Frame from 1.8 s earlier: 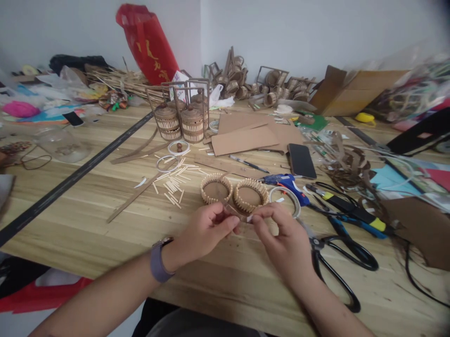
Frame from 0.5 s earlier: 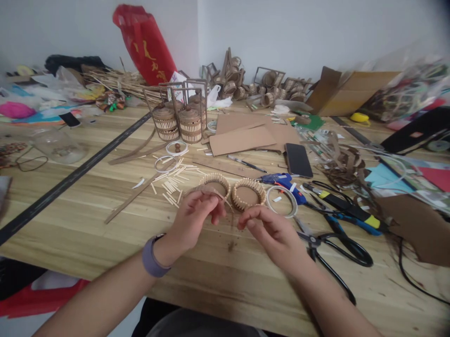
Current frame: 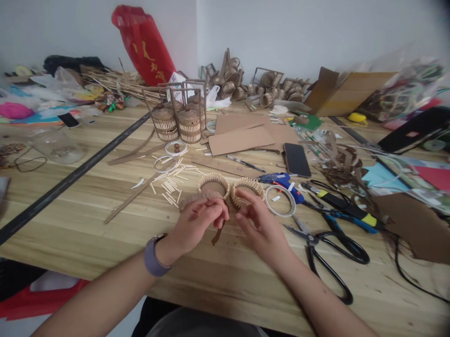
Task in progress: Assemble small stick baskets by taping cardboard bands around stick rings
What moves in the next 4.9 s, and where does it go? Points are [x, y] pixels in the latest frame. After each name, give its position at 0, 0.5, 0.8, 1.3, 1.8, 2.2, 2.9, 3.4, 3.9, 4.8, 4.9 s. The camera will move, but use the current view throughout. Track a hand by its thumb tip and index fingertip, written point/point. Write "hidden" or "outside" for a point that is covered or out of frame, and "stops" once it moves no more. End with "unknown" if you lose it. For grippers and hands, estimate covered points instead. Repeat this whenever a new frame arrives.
brown cardboard strip: [219, 225] [220, 208] [229, 204] [232, 205] [227, 203] [228, 207] [228, 208] [227, 208] [226, 208] [206, 201] [210, 198]
left hand: [221, 205]/[226, 219] [225, 212]/[226, 222] [224, 214]/[228, 208] [232, 218]/[228, 224] [227, 223]/[221, 231] [228, 221]/[224, 231] [228, 221]/[228, 228] [229, 223]/[229, 230] [229, 221]/[229, 228] [213, 209]/[219, 213] [216, 210]/[221, 214]
right hand: [238, 214]/[236, 194] [234, 220]/[230, 228] [234, 226]/[232, 224] [235, 222]/[238, 228] [237, 226]/[235, 230] [240, 223]/[240, 228] [243, 221]/[236, 223] [243, 222]/[236, 226] [241, 221]/[237, 226] [297, 189]/[300, 184] [304, 190]/[301, 185]

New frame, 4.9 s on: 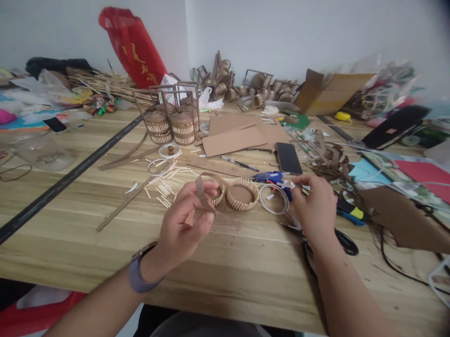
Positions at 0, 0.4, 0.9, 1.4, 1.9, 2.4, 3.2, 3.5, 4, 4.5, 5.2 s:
brown cardboard strip: [205, 199] [221, 215] [240, 232] [277, 241] [250, 273] [240, 258] [339, 207] [303, 209] [250, 207] [255, 203] [239, 219]
round stick ring basket: [212, 190] [212, 190] [212, 190] [212, 190] [212, 190] [212, 190] [210, 191] [208, 208] [220, 225] [224, 215] [226, 229]
left hand: [212, 212]/[216, 215] [221, 221]/[222, 226] [238, 254]/[245, 260] [250, 277]/[250, 283] [241, 232]/[255, 243] [237, 230]/[230, 244] [217, 206]/[217, 200] [215, 211]/[210, 217] [226, 215]/[223, 222] [204, 206]/[203, 206] [227, 215]/[223, 221]
right hand: [296, 187]/[293, 182] [299, 182]/[291, 177] [245, 203]/[237, 201] [289, 189]/[285, 187] [250, 225]/[256, 219] [242, 220]/[241, 190] [307, 202]/[303, 203] [284, 206]/[282, 214] [245, 209]/[255, 214] [255, 206]/[257, 209] [235, 224]/[243, 229]

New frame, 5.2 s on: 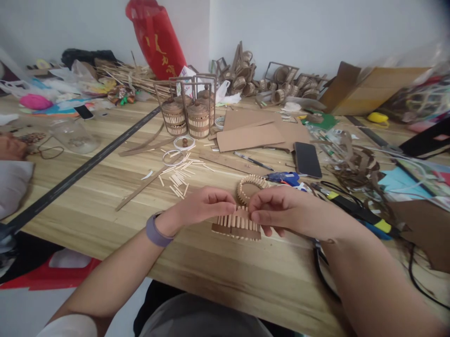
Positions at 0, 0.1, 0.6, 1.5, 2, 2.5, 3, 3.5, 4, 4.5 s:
brown cardboard strip: [251, 214] [244, 217] [244, 206] [239, 215] [241, 216] [241, 215] [241, 217] [245, 219] [245, 222] [243, 226]
round stick ring basket: [236, 223] [235, 227] [233, 223] [232, 227] [233, 228] [233, 229] [233, 229] [235, 230] [242, 229] [244, 236]
left hand: [239, 209]/[233, 215] [240, 215]/[236, 221] [240, 204]/[227, 220] [244, 208]/[220, 220] [246, 217]/[229, 226] [244, 216]/[235, 225] [242, 218]/[233, 226] [240, 222]/[233, 228] [243, 226]/[235, 230] [248, 229]/[241, 234]
right hand: [246, 219]/[254, 225] [243, 221]/[250, 228] [249, 206]/[259, 216] [243, 213]/[264, 221] [244, 214]/[264, 222] [243, 213]/[263, 221] [243, 212]/[265, 219] [252, 210]/[259, 217] [251, 218]/[257, 225] [242, 225]/[252, 236]

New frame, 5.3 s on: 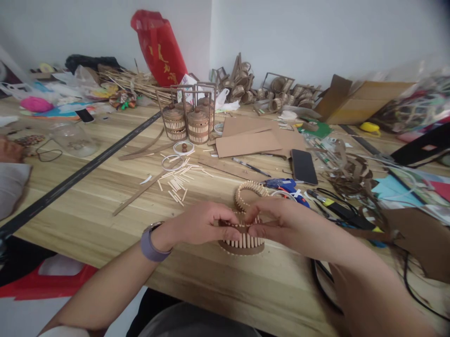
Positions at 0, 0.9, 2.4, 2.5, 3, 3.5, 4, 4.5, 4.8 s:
brown cardboard strip: [242, 229] [249, 220] [247, 225] [247, 225] [242, 224] [246, 221] [244, 223] [250, 220] [248, 216]
round stick ring basket: [241, 236] [237, 225] [239, 228] [239, 228] [236, 224] [238, 223] [236, 222] [237, 217] [235, 213]
left hand: [246, 237]/[235, 240] [241, 225]/[234, 229] [242, 230]/[235, 234] [242, 230]/[233, 234] [244, 226]/[238, 231] [240, 222]/[234, 229] [244, 230]/[238, 226] [244, 224]/[238, 229] [238, 219]/[232, 224]
right hand: [248, 226]/[250, 230] [263, 216]/[257, 218] [258, 220]/[252, 226] [257, 221]/[255, 229] [246, 221]/[244, 229] [255, 216]/[247, 216] [250, 219]/[249, 229] [252, 225]/[247, 219] [261, 219]/[261, 217]

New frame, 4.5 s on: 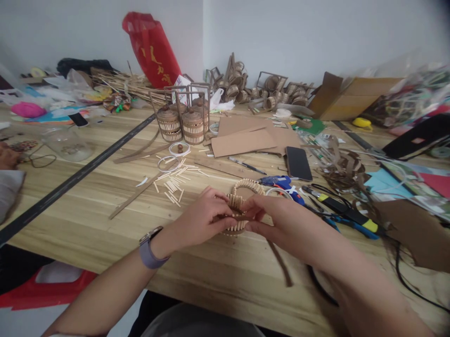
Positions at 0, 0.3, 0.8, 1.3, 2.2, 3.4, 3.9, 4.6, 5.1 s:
brown cardboard strip: [245, 218] [243, 214] [241, 217] [240, 217] [240, 222] [242, 217] [241, 220] [242, 222] [239, 232]
round stick ring basket: [232, 215] [231, 211] [233, 215] [233, 214] [230, 218] [230, 212] [232, 216] [235, 216] [237, 224]
left hand: [239, 222]/[234, 227] [234, 218]/[228, 223] [234, 221]/[230, 226] [231, 219]/[229, 219] [234, 223]/[232, 225] [232, 221]/[227, 223] [231, 225]/[228, 227] [229, 222]/[227, 227] [229, 231]/[229, 232]
right hand: [247, 223]/[242, 217] [256, 216]/[256, 214] [254, 212]/[249, 213] [252, 213]/[255, 225] [250, 217]/[251, 226] [257, 213]/[251, 213] [253, 210]/[250, 221] [266, 192]/[256, 195] [248, 227]/[247, 233]

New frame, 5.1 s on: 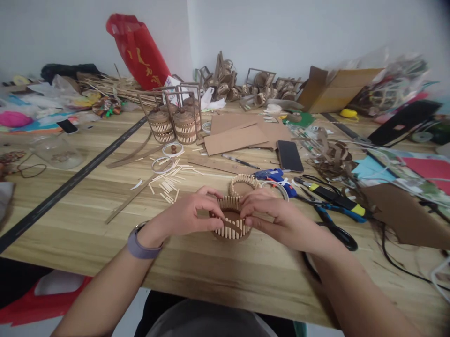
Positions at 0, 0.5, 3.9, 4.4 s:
brown cardboard strip: [233, 225] [234, 227] [216, 212] [224, 210]
round stick ring basket: [231, 218] [231, 222] [215, 200] [217, 200]
left hand: [224, 225]/[224, 227] [229, 228]/[229, 230] [208, 186]/[208, 192] [220, 219]/[217, 214]

